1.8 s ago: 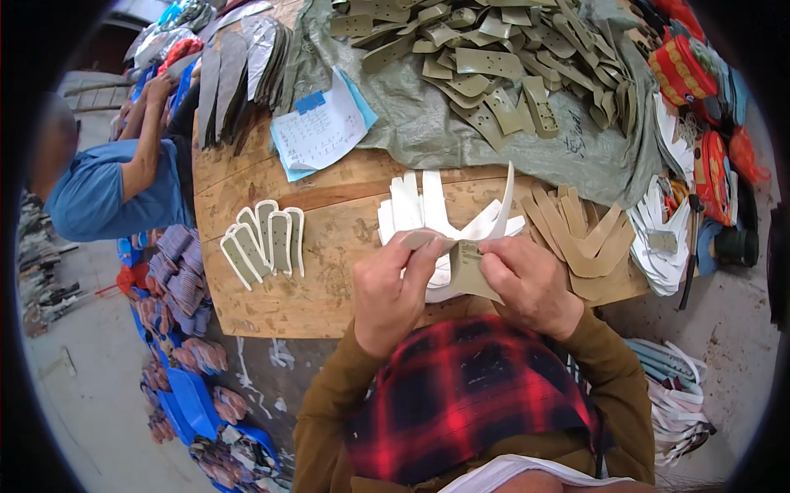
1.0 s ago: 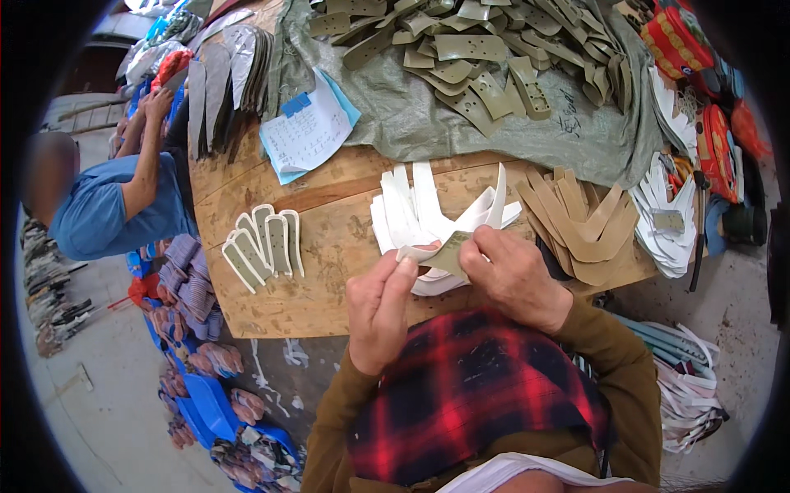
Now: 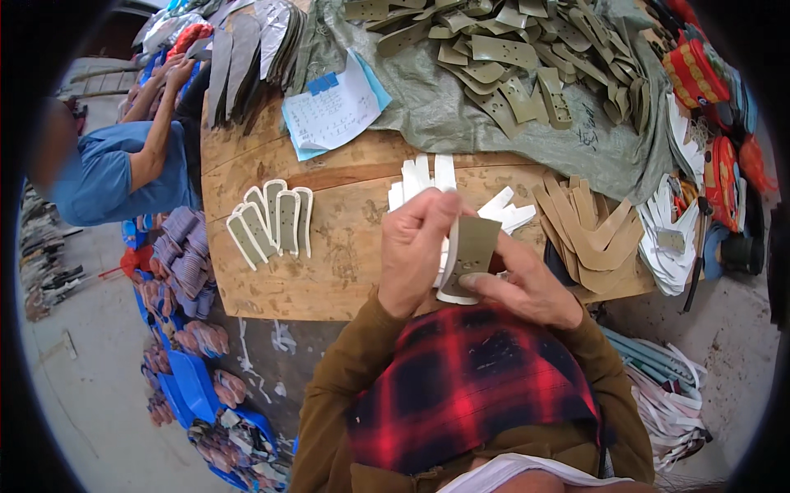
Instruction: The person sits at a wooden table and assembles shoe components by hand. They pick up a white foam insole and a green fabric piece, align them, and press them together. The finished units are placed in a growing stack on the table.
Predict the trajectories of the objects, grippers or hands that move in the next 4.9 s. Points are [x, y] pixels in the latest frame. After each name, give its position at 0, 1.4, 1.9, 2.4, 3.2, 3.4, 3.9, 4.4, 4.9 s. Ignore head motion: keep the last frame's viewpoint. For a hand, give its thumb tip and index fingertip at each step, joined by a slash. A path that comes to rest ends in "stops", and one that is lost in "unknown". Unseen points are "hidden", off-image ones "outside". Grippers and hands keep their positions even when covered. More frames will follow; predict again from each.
green perforated fabric piece: [470, 258] [470, 251] [481, 236] [477, 230] [470, 243] [495, 245] [499, 305] [495, 282] [495, 260]
white V-shaped foam strip: [449, 296] [467, 219] [474, 227] [479, 275] [475, 288] [519, 287] [531, 320] [538, 288] [540, 263]
left hand: [444, 195]/[465, 211] [456, 243]/[451, 245] [456, 239]/[459, 231] [483, 243]/[483, 222] [443, 190]/[459, 209] [449, 190]/[442, 180] [478, 299]/[473, 294] [476, 280]/[471, 283] [479, 259]/[476, 268]
right hand: [471, 282]/[461, 232] [487, 228]/[476, 216] [513, 223]/[488, 221] [508, 224]/[490, 217] [468, 233]/[467, 241] [490, 241]/[502, 251] [494, 298]/[492, 282] [498, 260]/[510, 257] [507, 234]/[514, 234]

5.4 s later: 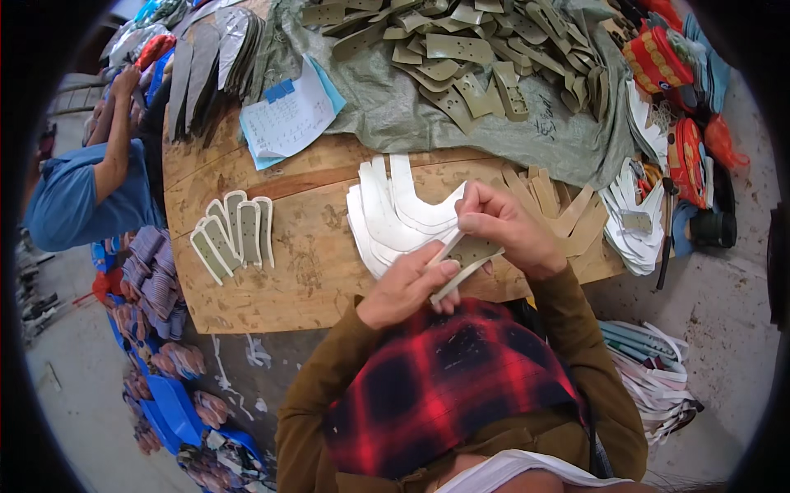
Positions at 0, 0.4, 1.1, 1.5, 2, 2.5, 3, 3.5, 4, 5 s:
green perforated fabric piece: [464, 258] [460, 229] [457, 245] [449, 240] [450, 241] [446, 236] [420, 243] [285, 216] [284, 236] [284, 236]
white V-shaped foam strip: [475, 234] [465, 189] [459, 201] [449, 201] [450, 211] [446, 198] [430, 201] [285, 192] [284, 206] [284, 206]
green perforated fabric piece: [510, 91] [510, 91] [510, 91] [510, 91] [510, 91] [510, 91] [510, 91] [510, 91] [510, 91] [538, 103]
white V-shaped foam strip: [420, 213] [420, 213] [420, 213] [420, 213] [420, 213] [420, 213] [420, 213] [420, 213] [417, 195] [377, 222]
left hand: [453, 258]/[461, 263] [456, 240]/[464, 228] [451, 247]/[469, 263] [449, 255]/[469, 253] [452, 260]/[457, 264] [448, 247]/[462, 260] [400, 230]/[449, 248] [306, 227]/[283, 213] [418, 231]/[416, 228] [367, 215]/[387, 196]
right hand: [467, 217]/[469, 221] [479, 184]/[457, 189] [459, 198]/[449, 204] [460, 207]/[445, 187] [463, 223]/[451, 200] [457, 223]/[448, 187] [442, 204]/[434, 186] [444, 205]/[446, 183] [441, 209]/[445, 196] [532, 93]/[544, 95]

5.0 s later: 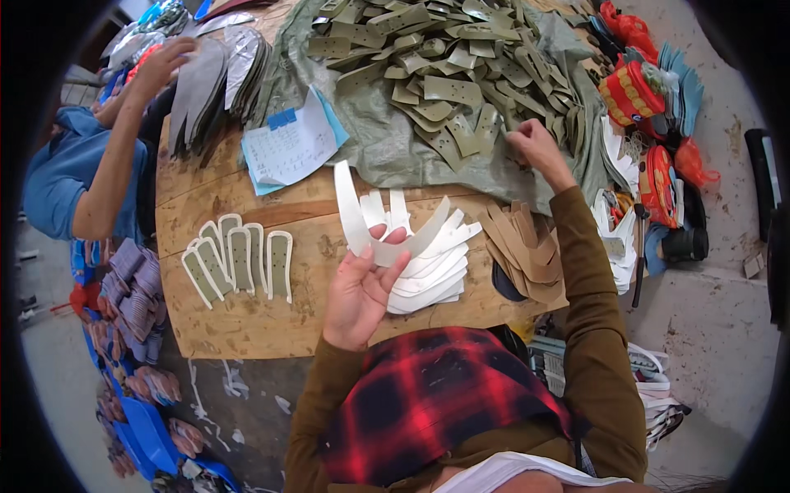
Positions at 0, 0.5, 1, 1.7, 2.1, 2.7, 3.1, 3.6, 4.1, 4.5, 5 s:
green perforated fabric piece: [516, 142] [528, 180] [454, 237] [449, 257] [440, 278] [439, 267] [434, 275] [438, 271] [426, 267] [409, 291] [421, 278]
white V-shaped foam strip: [383, 251] [412, 252] [414, 256] [417, 243] [453, 240] [456, 246] [436, 305] [431, 308] [433, 299] [439, 246] [421, 245]
left hand: [365, 246]/[383, 229] [393, 235]/[419, 221] [401, 242]/[430, 227] [394, 231]/[419, 222] [408, 264]/[406, 262] [420, 276]/[428, 253] [416, 269]/[426, 261] [400, 236]/[415, 242] [432, 282]/[427, 252] [423, 297]/[403, 279] [405, 273]/[402, 276]
right hand: [511, 133]/[522, 134] [512, 200]/[515, 183] [448, 253]/[440, 224] [449, 267]/[452, 249] [452, 280]/[446, 263] [452, 277]/[451, 262] [436, 300]/[423, 271] [437, 294]/[425, 274] [434, 284]/[427, 255] [434, 249]/[417, 249] [431, 255]/[423, 250]

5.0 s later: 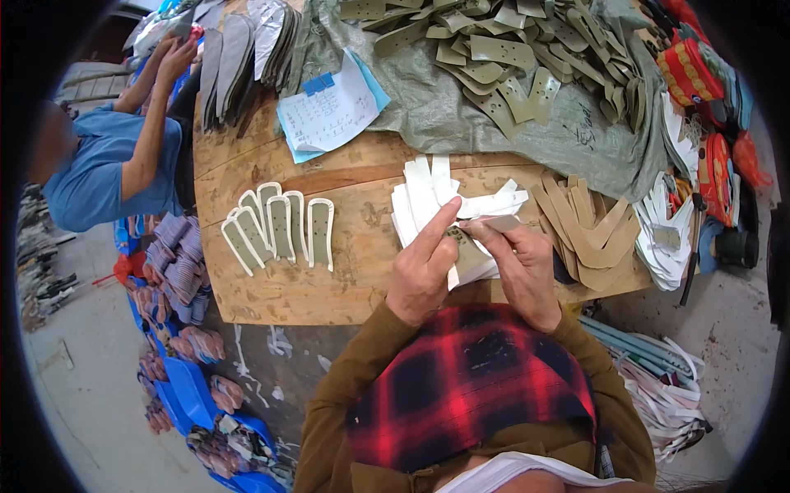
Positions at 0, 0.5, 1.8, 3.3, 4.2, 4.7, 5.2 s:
green perforated fabric piece: [468, 254] [480, 238] [464, 241] [491, 296] [498, 246] [485, 262] [475, 249]
white V-shaped foam strip: [467, 223] [472, 227] [480, 286] [536, 295] [512, 205] [497, 214] [479, 211]
left hand: [451, 246]/[448, 250] [456, 243]/[457, 235] [428, 190]/[446, 202] [474, 293]/[466, 309] [484, 251]/[486, 250] [467, 240]/[496, 268] [475, 259]/[497, 260]
right hand: [480, 230]/[472, 223] [516, 219]/[488, 222] [469, 244]/[475, 255] [489, 270]/[490, 266] [527, 205]/[497, 193] [505, 207]/[489, 211] [493, 213]/[476, 208]

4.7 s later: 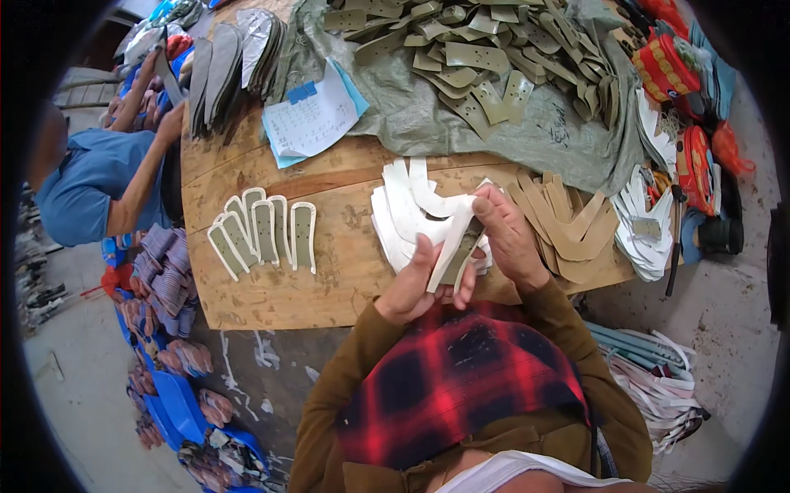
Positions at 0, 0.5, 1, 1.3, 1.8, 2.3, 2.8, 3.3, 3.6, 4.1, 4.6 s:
green perforated fabric piece: [460, 253] [449, 243] [257, 246] [252, 284] stops
white V-shaped foam strip: [469, 206] [452, 206] [256, 206] [261, 264] stops
green perforated fabric piece: [517, 96] [517, 96] [517, 96] [517, 96] [517, 96] [532, 104] [577, 131] [479, 205] [477, 207] [472, 220] [471, 236]
white V-shaped foam strip: [433, 205] [433, 205] [433, 205] [433, 195] [438, 220] [426, 225] [436, 218] [431, 223] [429, 225] [436, 212] [467, 204]
left hand: [444, 235]/[474, 263] [452, 254]/[475, 256] [284, 233]/[244, 212] [372, 241]/[372, 228] [427, 213]/[448, 217] [413, 218]/[431, 206] [416, 204]/[443, 190] [422, 209]/[451, 194] [424, 212]/[453, 195] [424, 204]/[455, 192] [439, 234]/[443, 221]
right hand: [480, 202]/[465, 208] [468, 209]/[453, 206] [455, 223]/[452, 195] [455, 202]/[459, 192] [528, 101]/[513, 80] [538, 104]/[532, 97] [570, 141]/[574, 135] [474, 227]/[475, 190] [472, 229]/[474, 190] [477, 236]/[480, 210] [483, 250]/[481, 230]

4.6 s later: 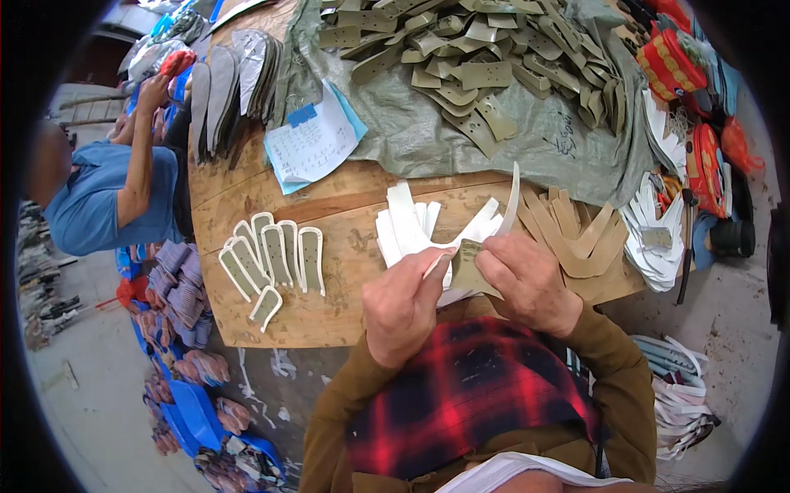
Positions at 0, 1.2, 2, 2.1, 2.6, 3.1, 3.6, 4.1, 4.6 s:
green perforated fabric piece: [470, 270] [462, 261] [474, 256] [472, 256] [464, 272] [473, 255] [446, 251] [461, 263] [471, 244]
white V-shaped foam strip: [463, 243] [456, 252] [453, 299] [455, 301] [446, 311] [455, 304] [455, 225] [461, 233] [465, 229]
left hand: [440, 265]/[444, 252] [432, 253]/[443, 244] [422, 240]/[455, 222] [440, 239]/[466, 229] [454, 228]/[458, 242] [460, 255]/[460, 265] [449, 258]/[445, 229] [443, 263]/[444, 245] [444, 248]/[448, 241]
right hand: [485, 278]/[482, 259] [480, 270]/[483, 263] [476, 278]/[467, 236] [474, 278]/[463, 234] [466, 291]/[450, 254] [476, 275]/[465, 241] [482, 244]/[482, 213] [476, 230]/[467, 227] [496, 229]/[475, 228]

